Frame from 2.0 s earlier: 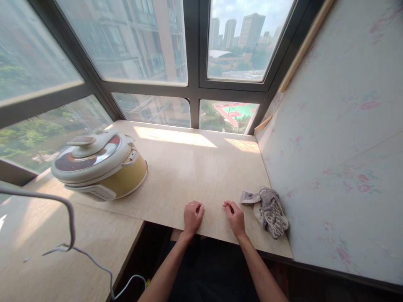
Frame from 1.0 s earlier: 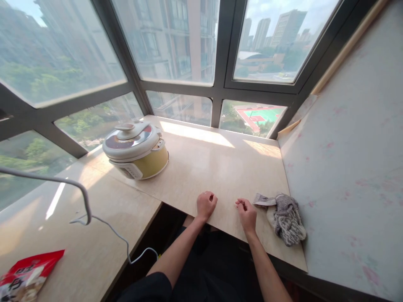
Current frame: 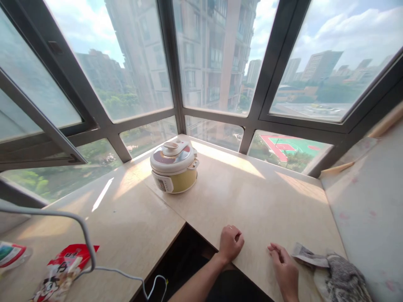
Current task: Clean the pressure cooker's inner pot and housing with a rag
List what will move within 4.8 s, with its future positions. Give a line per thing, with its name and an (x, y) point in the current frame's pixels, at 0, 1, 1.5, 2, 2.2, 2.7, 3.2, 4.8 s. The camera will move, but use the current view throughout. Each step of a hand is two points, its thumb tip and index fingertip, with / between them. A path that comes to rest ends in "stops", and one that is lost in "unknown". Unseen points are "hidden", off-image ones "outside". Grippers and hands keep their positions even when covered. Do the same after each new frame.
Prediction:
cream and gold pressure cooker housing: (176, 178) (176, 178) (176, 178) (175, 181) (181, 188) (214, 210) (256, 234) (242, 225)
white and maroon cooker lid: (172, 156) (172, 156) (172, 156) (172, 158) (179, 163) (216, 180) (263, 199) (248, 191)
left hand: (239, 236)/(239, 241) (143, 176)/(147, 175) (150, 151)/(150, 153) (156, 152)/(157, 157) (163, 156)/(163, 157) (195, 169)/(190, 172) (233, 178)/(227, 183) (219, 174)/(217, 178)
right hand: (271, 248)/(270, 246) (231, 204)/(231, 202) (197, 161)/(196, 168) (192, 166)/(195, 169) (202, 172)/(205, 176) (248, 189)/(253, 197) (313, 216)/(313, 225) (291, 207)/(291, 213)

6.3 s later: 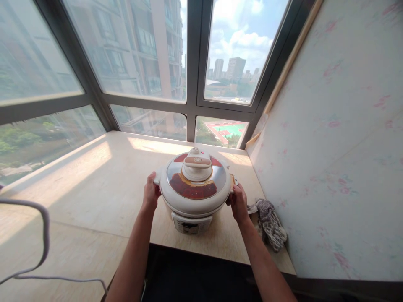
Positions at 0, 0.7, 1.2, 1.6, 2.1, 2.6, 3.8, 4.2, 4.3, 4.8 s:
white and maroon cooker lid: (195, 178) (195, 178) (195, 178) (195, 178) (193, 177) (194, 178) (211, 145) (229, 137) (229, 145) (230, 160)
right hand: (233, 184)/(233, 189) (232, 199)/(227, 202) (222, 210)/(222, 214) (242, 197)/(242, 200) (179, 165)/(186, 159) (180, 169)/(186, 161) (205, 123)/(211, 130) (227, 121)/(230, 123) (228, 130)/(231, 130) (225, 149)/(228, 149)

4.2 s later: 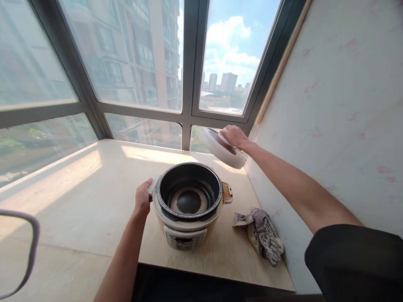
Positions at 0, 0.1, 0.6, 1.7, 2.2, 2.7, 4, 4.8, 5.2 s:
cream and gold pressure cooker housing: (188, 221) (188, 221) (188, 221) (188, 221) (187, 217) (160, 215) (158, 202) stops
white and maroon cooker lid: (224, 147) (224, 155) (225, 169) (226, 176) stops
black inner pot: (189, 192) (189, 192) (189, 192) (189, 192) (189, 193) (161, 190) (154, 182) (248, 222) (238, 231)
right hand: (221, 131)/(224, 133) (222, 140)/(225, 140) (220, 158)/(223, 158) (221, 168)/(223, 165) (226, 172)/(219, 173) (200, 177)/(197, 177) (191, 165)/(183, 162) (274, 209)/(267, 201) (259, 215)/(254, 209)

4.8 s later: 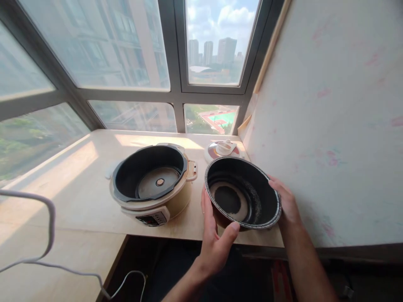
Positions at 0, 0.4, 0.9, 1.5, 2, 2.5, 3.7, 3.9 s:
black inner pot: (241, 195) (233, 203) (225, 200) (221, 211) (223, 204) (225, 200) stops
grey patterned rag: (255, 195) (255, 195) (255, 195) (255, 195) (255, 195) (255, 195) (273, 210) (291, 216)
left hand: (235, 222)/(207, 188) (229, 237)/(204, 200) (215, 226)/(196, 199) (209, 246)/(188, 215) (209, 232)/(194, 207) (197, 212)/(195, 201) (206, 208)/(196, 187) (207, 207)/(199, 187)
right hand: (268, 180)/(262, 173) (254, 187)/(250, 182) (245, 184)/(242, 179) (242, 194)/(240, 186) (244, 189)/(244, 182) (258, 185)/(256, 181) (268, 212)/(281, 201) (282, 216)/(300, 207)

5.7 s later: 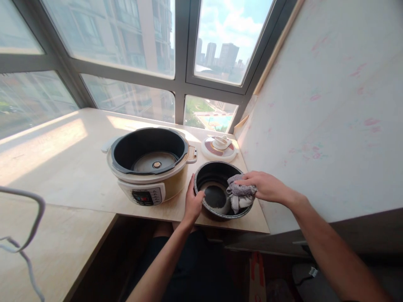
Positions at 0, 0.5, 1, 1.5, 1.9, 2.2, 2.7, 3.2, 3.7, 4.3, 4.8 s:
grey patterned rag: hidden (207, 178) (197, 184) (223, 177) (221, 194) (214, 193) (224, 202) (223, 189) (219, 198) (224, 172) (206, 171)

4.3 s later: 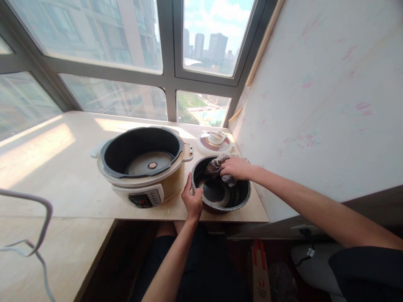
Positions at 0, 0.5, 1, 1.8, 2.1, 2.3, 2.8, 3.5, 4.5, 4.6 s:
grey patterned rag: (222, 168) (202, 168) (215, 160) (225, 192) (213, 190) (208, 187) (226, 196) (213, 184) (218, 162) (237, 170)
right hand: (229, 173)/(223, 177) (202, 174)/(199, 175) (213, 160)/(210, 159) (228, 193)/(219, 189) (207, 188)/(199, 185) (205, 183)/(198, 179) (217, 193)/(216, 189) (209, 183)/(200, 179) (223, 158)/(229, 151) (239, 164)/(246, 159)

